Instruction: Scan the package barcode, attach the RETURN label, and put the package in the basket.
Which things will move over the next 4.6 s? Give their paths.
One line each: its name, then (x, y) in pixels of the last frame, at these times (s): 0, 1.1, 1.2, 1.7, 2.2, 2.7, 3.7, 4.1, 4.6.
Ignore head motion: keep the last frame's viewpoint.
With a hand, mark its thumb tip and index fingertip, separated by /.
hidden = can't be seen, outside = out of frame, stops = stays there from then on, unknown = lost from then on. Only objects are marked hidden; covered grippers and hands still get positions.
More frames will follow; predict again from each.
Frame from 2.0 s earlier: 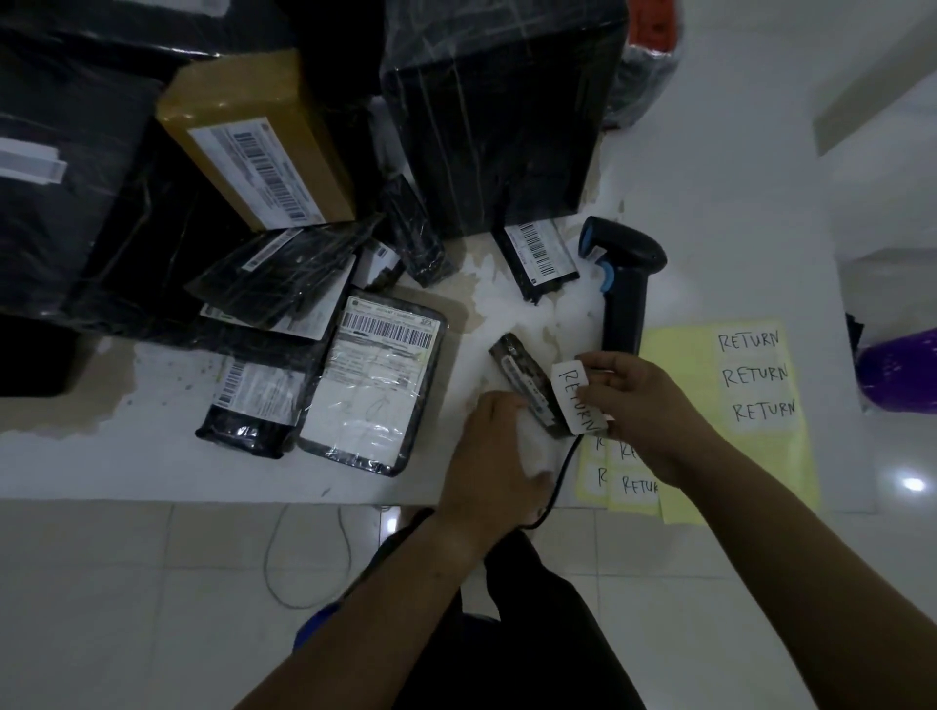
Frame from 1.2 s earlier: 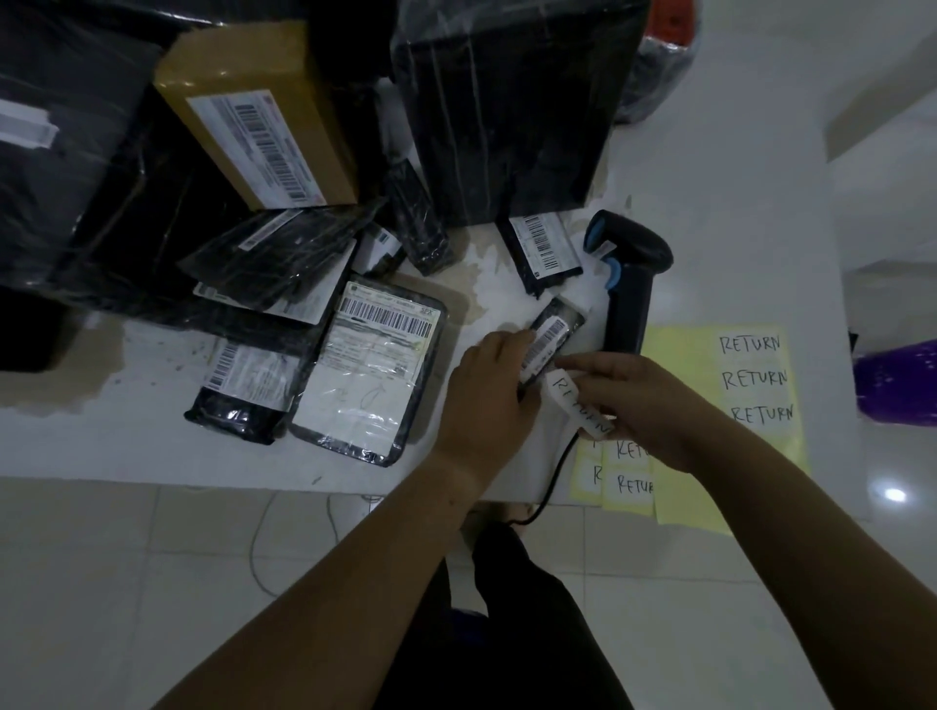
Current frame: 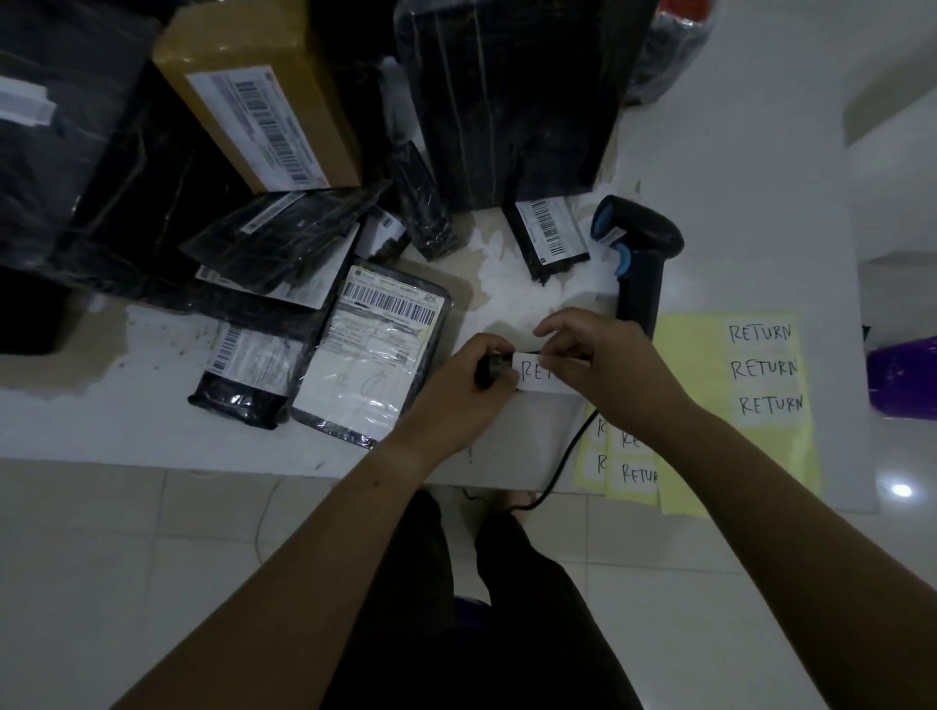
small narrow black package: (524, 372) (530, 376) (528, 375) (538, 372) (544, 312) (80, 108) outside outside outside
white RETURN label: (539, 372) (543, 373) (531, 372) (547, 371) (553, 311) (78, 97) outside outside outside
black plastic basket: (26, 315) (26, 315) (26, 315) (26, 315) (26, 315) (26, 315) outside outside outside
left hand: (514, 367)/(518, 352) (512, 383)/(518, 349) (514, 383)/(520, 349) (508, 382)/(527, 351) (504, 325)/(523, 274) outside outside outside outside
right hand: (545, 363)/(538, 337) (552, 385)/(549, 357) (545, 382)/(540, 361) (566, 387)/(570, 358) (610, 319)/(597, 278) (201, 143)/(153, 112) outside outside outside

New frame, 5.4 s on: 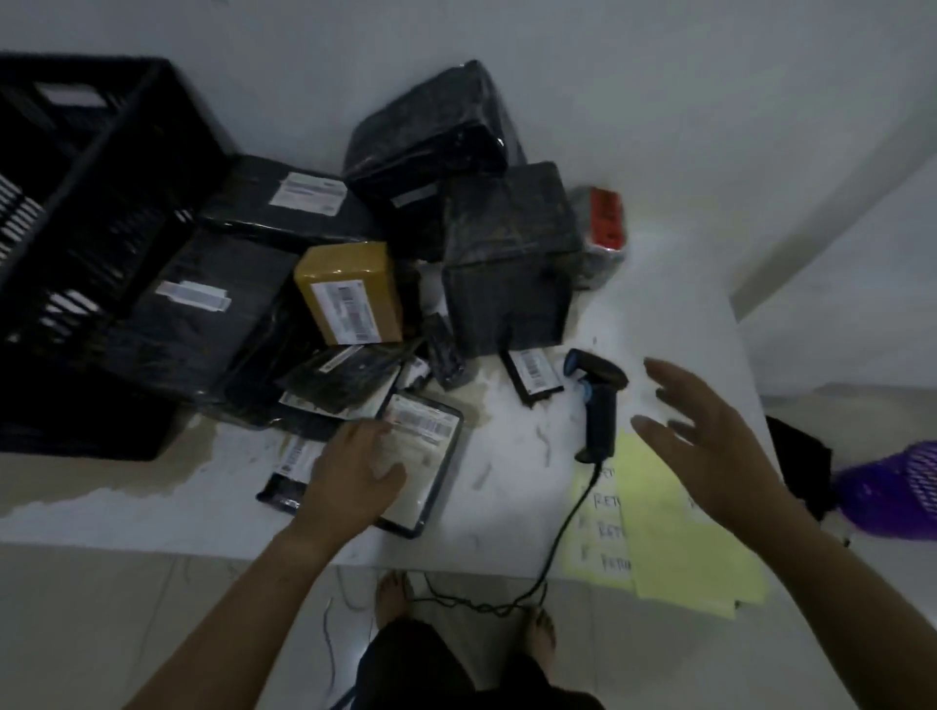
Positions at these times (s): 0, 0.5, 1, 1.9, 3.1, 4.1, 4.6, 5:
flat rounded package with large white shipping label: (414, 460) (408, 459) (459, 451) (511, 406) (503, 388) (506, 390) (505, 386) (493, 381)
black barcode scanner: (599, 400) (595, 397) (624, 403) (599, 426) (605, 407) (592, 420) (590, 421) (598, 414)
left hand: (404, 464)/(392, 435) (436, 513)/(357, 472) (468, 471)/(429, 445) (451, 389)/(510, 386) (444, 363)/(484, 367) (442, 377)/(480, 366) (439, 367)/(482, 365) (436, 360)/(481, 360)
right hand: (632, 419)/(640, 362) (586, 400)/(624, 393) (602, 401)/(602, 406) (580, 429)/(568, 469) (580, 418)/(571, 439) (564, 430)/(570, 464) (559, 435)/(553, 450) (573, 421)/(577, 464)

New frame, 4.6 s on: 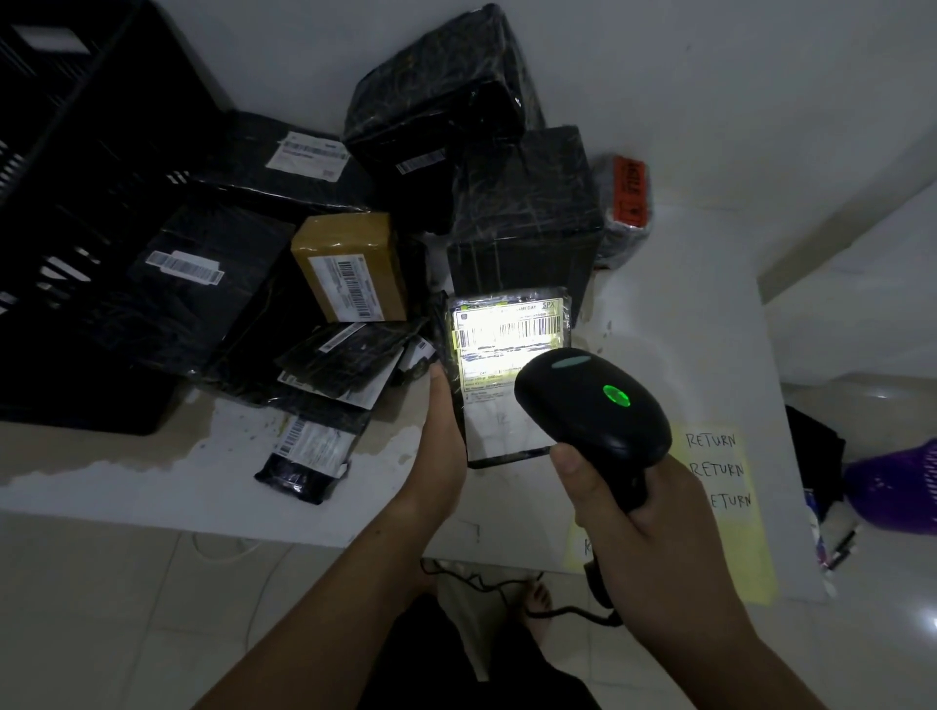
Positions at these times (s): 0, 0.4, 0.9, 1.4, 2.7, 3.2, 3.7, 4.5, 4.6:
flat rounded package with large white shipping label: (511, 378) (499, 371) (494, 365) (494, 364) (521, 447) stops
black barcode scanner: (605, 439) (614, 430) (614, 423) (619, 428) (616, 365) stops
left hand: (441, 356)/(488, 353) (438, 349)/(486, 348) (431, 346)/(479, 343) (432, 340)/(480, 342) (495, 436)/(503, 437) (494, 449)/(502, 433) (659, 551)/(682, 506) (667, 542)/(667, 460) (666, 541)/(667, 459)
right hand: (569, 457)/(561, 468) (586, 441)/(586, 482) (585, 440)/(577, 474) (591, 447)/(584, 486) (586, 356)/(627, 360) (673, 391)/(690, 388) (705, 469)/(709, 444) (693, 459)/(688, 433) (687, 459)/(699, 439)

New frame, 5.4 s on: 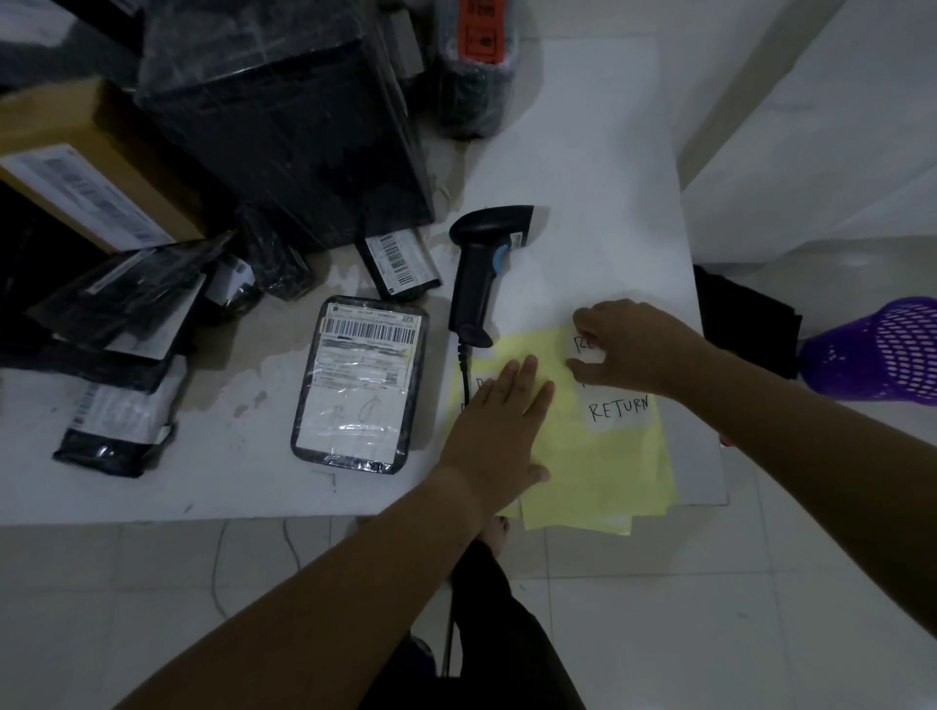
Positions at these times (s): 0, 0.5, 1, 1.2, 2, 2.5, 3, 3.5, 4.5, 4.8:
white RETURN label: (594, 344) (593, 342) (593, 346) (594, 347) (608, 332) (619, 319) (384, 382) (329, 396) (339, 374) (346, 363)
left hand: (551, 463)/(549, 370) (550, 462)/(549, 369) (550, 462)/(550, 371) (551, 462)/(550, 371) (549, 462)/(550, 373) (556, 391)/(543, 348) (396, 372)/(400, 398) (320, 400)/(312, 406) (321, 362)/(317, 367) (331, 345)/(318, 353)
right hand: (571, 366)/(598, 347) (576, 359)/(595, 341) (574, 359)/(588, 347) (578, 361)/(587, 356) (611, 334)/(614, 342) (653, 327)/(644, 335) (391, 416)/(398, 412) (389, 391)/(395, 378) (386, 361)/(387, 367) (392, 355)/(390, 360)

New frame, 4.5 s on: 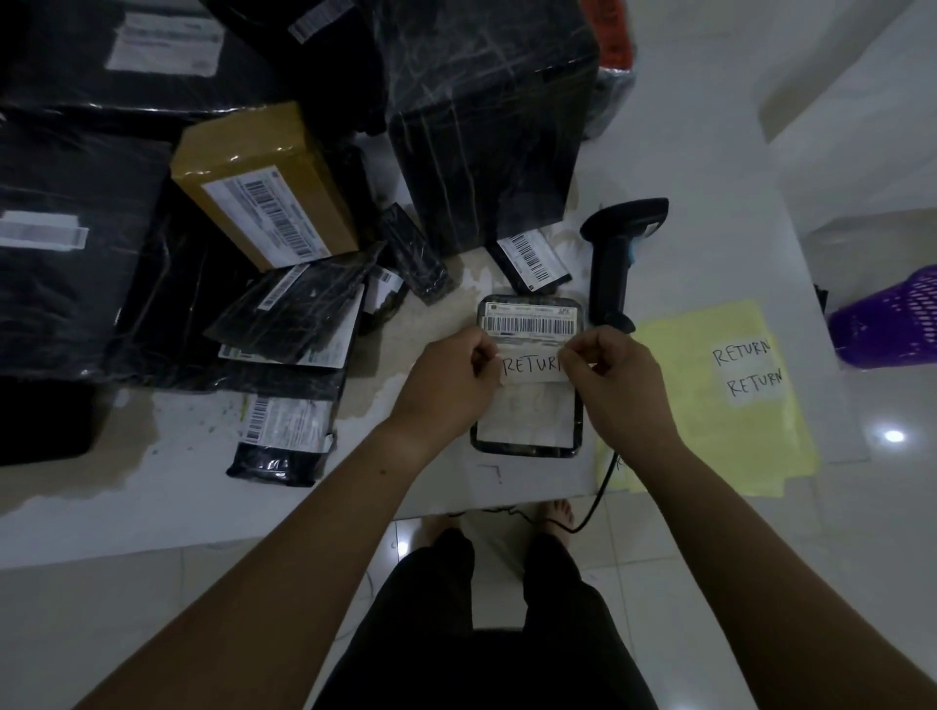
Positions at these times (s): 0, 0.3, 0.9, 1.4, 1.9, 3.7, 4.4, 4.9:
flat rounded package with large white shipping label: (529, 376) (529, 376) (530, 373) (529, 380) (527, 383) hidden outside outside
white RETURN label: (531, 365) (531, 355) (529, 355) (530, 362) (529, 364) hidden outside outside
left hand: (497, 356)/(497, 361) (499, 340)/(491, 349) (505, 360)/(495, 328) (520, 341)/(486, 329) (502, 347)/(494, 336) outside outside outside
right hand: (564, 349)/(566, 356) (565, 344)/(565, 349) (551, 386)/(558, 336) (546, 355)/(604, 312) (554, 350)/(557, 330) unknown

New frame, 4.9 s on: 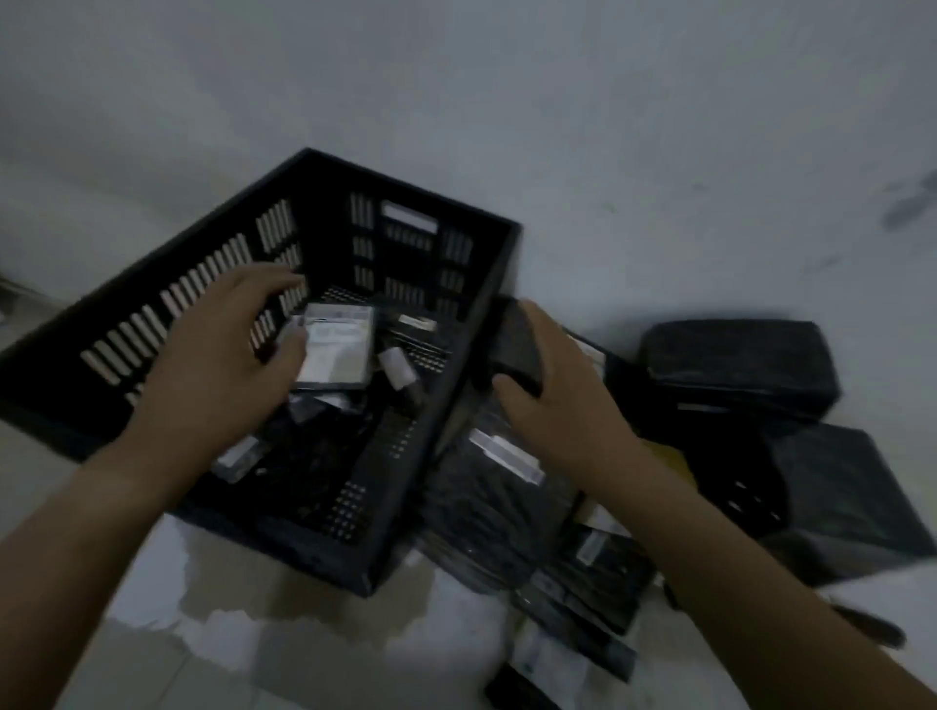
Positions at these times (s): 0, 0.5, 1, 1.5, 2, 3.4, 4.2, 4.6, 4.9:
black barcode scanner: (867, 627) (867, 627) (867, 627) (867, 627) (867, 627) outside outside outside outside
small flat black package with barcode: (777, 621) (777, 621) (777, 621) (776, 618) (797, 652) (832, 691) (799, 672) (800, 670) (808, 674)
left hand: (299, 327)/(298, 283) (727, 634)/(742, 595) (656, 702)/(659, 655) (749, 708)/(741, 683) (803, 670)/(794, 672) (799, 674)/(823, 664) (779, 652)/(775, 651) (786, 650)/(773, 653) (775, 650)/(788, 642)
right hand: (492, 371)/(517, 296) outside/(913, 628) outside/(821, 686) (789, 651)/(786, 629) (818, 704)/(807, 688) outside outside outside outside

